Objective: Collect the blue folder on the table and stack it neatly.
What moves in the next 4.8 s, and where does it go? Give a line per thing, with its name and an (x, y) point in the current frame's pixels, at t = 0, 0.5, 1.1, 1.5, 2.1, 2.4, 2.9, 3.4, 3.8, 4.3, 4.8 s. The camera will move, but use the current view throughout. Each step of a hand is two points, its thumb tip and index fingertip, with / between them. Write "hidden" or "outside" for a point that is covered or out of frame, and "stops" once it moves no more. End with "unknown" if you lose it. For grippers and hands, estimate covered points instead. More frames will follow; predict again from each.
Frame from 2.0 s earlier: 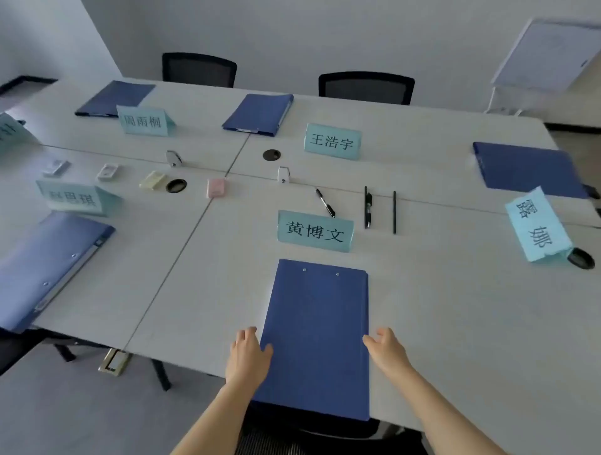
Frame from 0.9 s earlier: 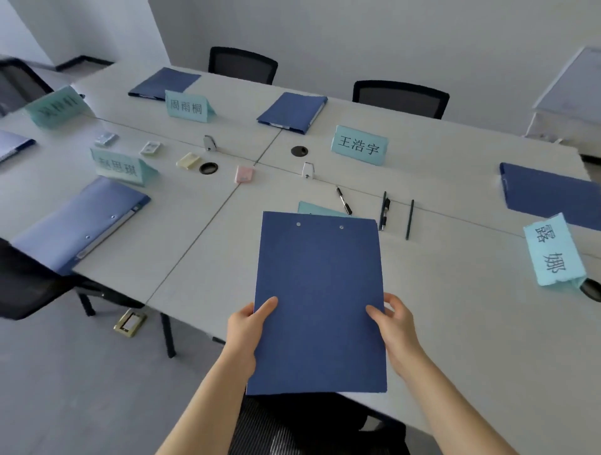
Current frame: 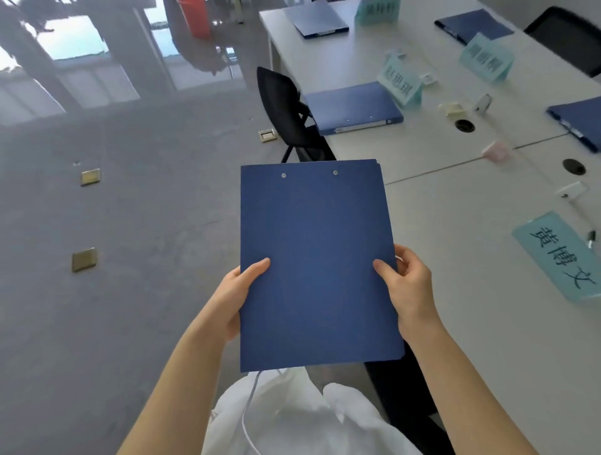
blue folder: (317, 264) (235, 178) (246, 96) (236, 72) (218, 60) (213, 60) (197, 54) (172, 43) hidden hidden hidden
blue folder with spine label: (353, 108) (353, 108) (353, 108) (353, 108) (353, 107) (340, 90) (276, 42) (193, 53) (183, 34) (187, 14) outside
left hand: (272, 260)/(279, 263) (197, 167)/(204, 176) (217, 83)/(220, 94) (210, 61)/(214, 69) (196, 45)/(200, 55) (193, 45)/(197, 56) (176, 37)/(181, 49) (149, 23)/(157, 38) (152, 3)/(157, 13) outside outside
right hand: (377, 259)/(380, 245) (282, 166)/(286, 157) (312, 107)/(310, 108) (324, 123)/(323, 137) (325, 110)/(322, 118) (311, 89)/(309, 89) (255, 47)/(264, 58) (213, 37)/(218, 40) (218, 3)/(219, 10) outside outside

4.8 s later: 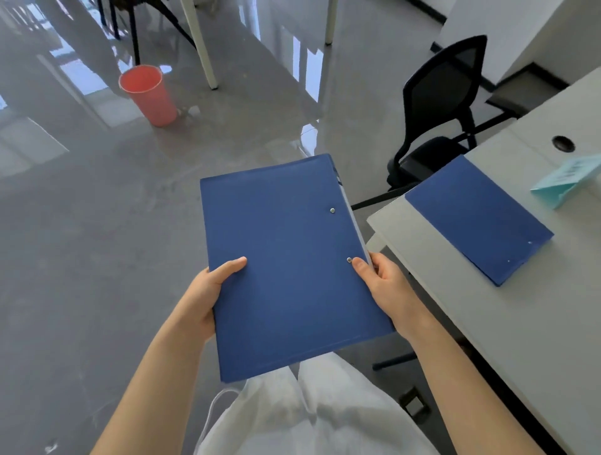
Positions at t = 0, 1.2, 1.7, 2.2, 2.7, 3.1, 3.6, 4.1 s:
blue folder with spine label: (289, 266) (350, 62) (358, 59) (373, 66) (381, 72) (380, 70) (388, 67) (388, 56)
blue folder: (480, 220) (480, 220) (480, 220) (469, 215) (459, 217) (469, 201) (495, 102) (416, 53)
left hand: (248, 259)/(254, 260) (339, 23)/(341, 30) (356, 18)/(356, 27) (376, 24)/(376, 35) (386, 30)/(384, 42) (385, 28)/(383, 39) (392, 17)/(389, 34) outside/(389, 16)
right hand: (354, 256)/(347, 260) (409, 138)/(402, 140) (387, 173)/(410, 180) (398, 176)/(420, 185) (412, 183)/(402, 191) (438, 157)/(445, 171) (455, 83)/(462, 78) (436, 49)/(439, 44)

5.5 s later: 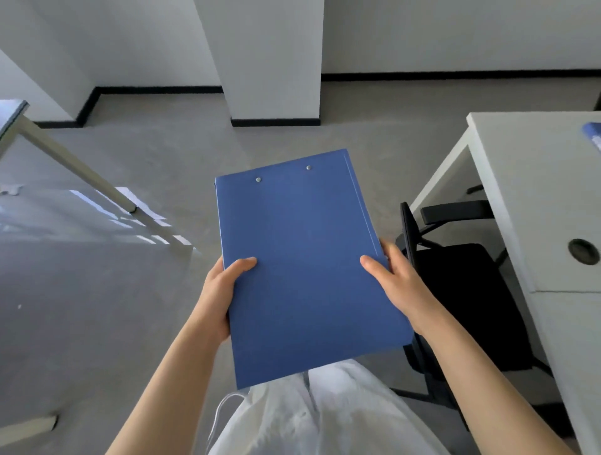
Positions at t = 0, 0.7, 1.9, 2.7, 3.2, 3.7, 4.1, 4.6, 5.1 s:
blue folder: (305, 265) (328, 82) outside outside outside outside outside outside outside
blue folder with spine label: (593, 134) (593, 134) (593, 134) (593, 134) (593, 134) outside outside outside outside
left hand: (257, 260)/(259, 250) (298, 85)/(297, 92) outside outside outside outside outside outside outside
right hand: (362, 255)/(359, 241) (367, 88)/(369, 96) outside outside outside (597, 102)/outside (592, 96)/(581, 107) outside/(592, 104) outside

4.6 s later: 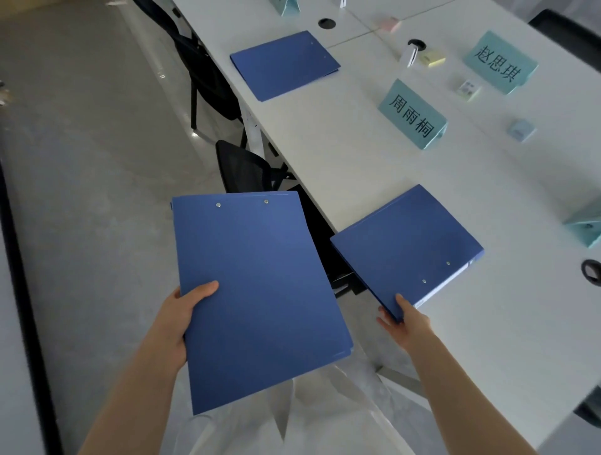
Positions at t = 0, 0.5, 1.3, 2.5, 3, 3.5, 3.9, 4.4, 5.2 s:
blue folder: (257, 296) (247, 288) (147, 319) hidden hidden hidden hidden hidden hidden
blue folder with spine label: (408, 251) (381, 219) (153, 299) (115, 149) (91, 79) (127, 30) outside outside outside
blue folder: (285, 65) (285, 65) (285, 65) (285, 65) (285, 65) (285, 65) (284, 58) (270, 75) (211, 5)
left hand: (219, 285)/(218, 277) (206, 279)/(207, 273) (45, 301)/(97, 312) (54, 136)/(71, 147) (42, 57)/(56, 70) outside/(95, 10) outside outside outside
right hand: (393, 296)/(397, 305) (394, 291)/(399, 281) (234, 339)/(236, 298) (148, 111)/(151, 131) (116, 52)/(129, 64) (170, 14)/(165, 30) (226, 49)/(249, 49) (216, 82)/(227, 70) outside

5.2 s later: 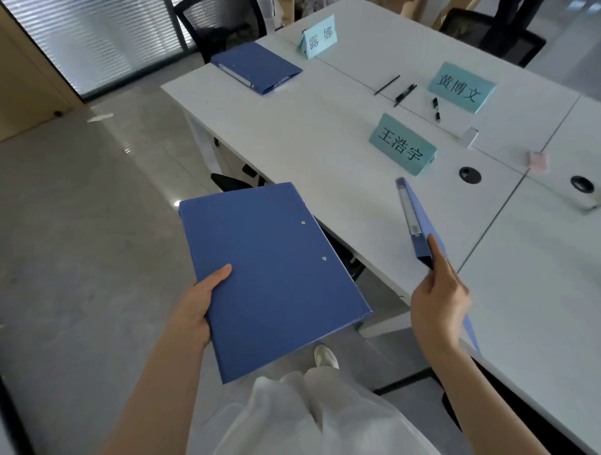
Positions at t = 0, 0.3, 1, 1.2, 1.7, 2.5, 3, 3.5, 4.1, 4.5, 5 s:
blue folder with spine label: (268, 277) (230, 293) (152, 286) hidden hidden hidden hidden hidden hidden hidden hidden
blue folder: (434, 253) (304, 240) (163, 264) (153, 235) (142, 175) (73, 96) (82, 45) (114, 24) outside outside outside
left hand: (236, 266)/(238, 269) (193, 268)/(204, 276) (97, 268)/(116, 275) (86, 241)/(102, 249) (64, 168)/(86, 175) (20, 74)/(30, 80) (42, 23)/(50, 28) outside outside outside outside
right hand: (440, 281)/(436, 238) (318, 294)/(297, 265) (171, 319)/(144, 313) (195, 190)/(197, 177) (159, 133)/(161, 141) (87, 58)/(101, 64) (108, 13)/(109, 23) outside/(140, 9) (195, 22)/(193, 23) (226, 43)/(247, 45) (221, 43)/(234, 41)

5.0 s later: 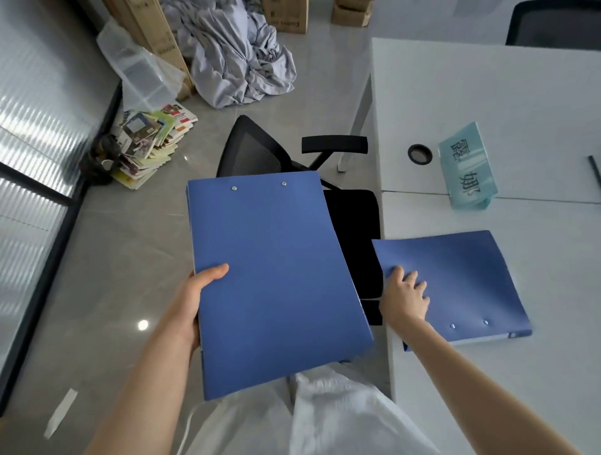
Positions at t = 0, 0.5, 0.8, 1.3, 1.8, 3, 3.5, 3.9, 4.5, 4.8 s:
blue folder: (275, 281) (289, 267) (284, 297) hidden hidden hidden hidden hidden hidden hidden
blue folder with spine label: (451, 288) (393, 223) (304, 219) (237, 233) (130, 215) (143, 59) outside outside outside outside
left hand: (229, 267)/(238, 261) (242, 243)/(256, 244) (232, 234)/(255, 239) (176, 231)/(203, 234) (69, 219)/(89, 219) (88, 31)/(102, 41) outside outside outside outside
right hand: (397, 301)/(399, 275) (429, 267)/(413, 206) (352, 265)/(295, 250) (271, 287)/(243, 294) (182, 147)/(208, 148) (172, 11)/(170, 36) outside outside outside outside

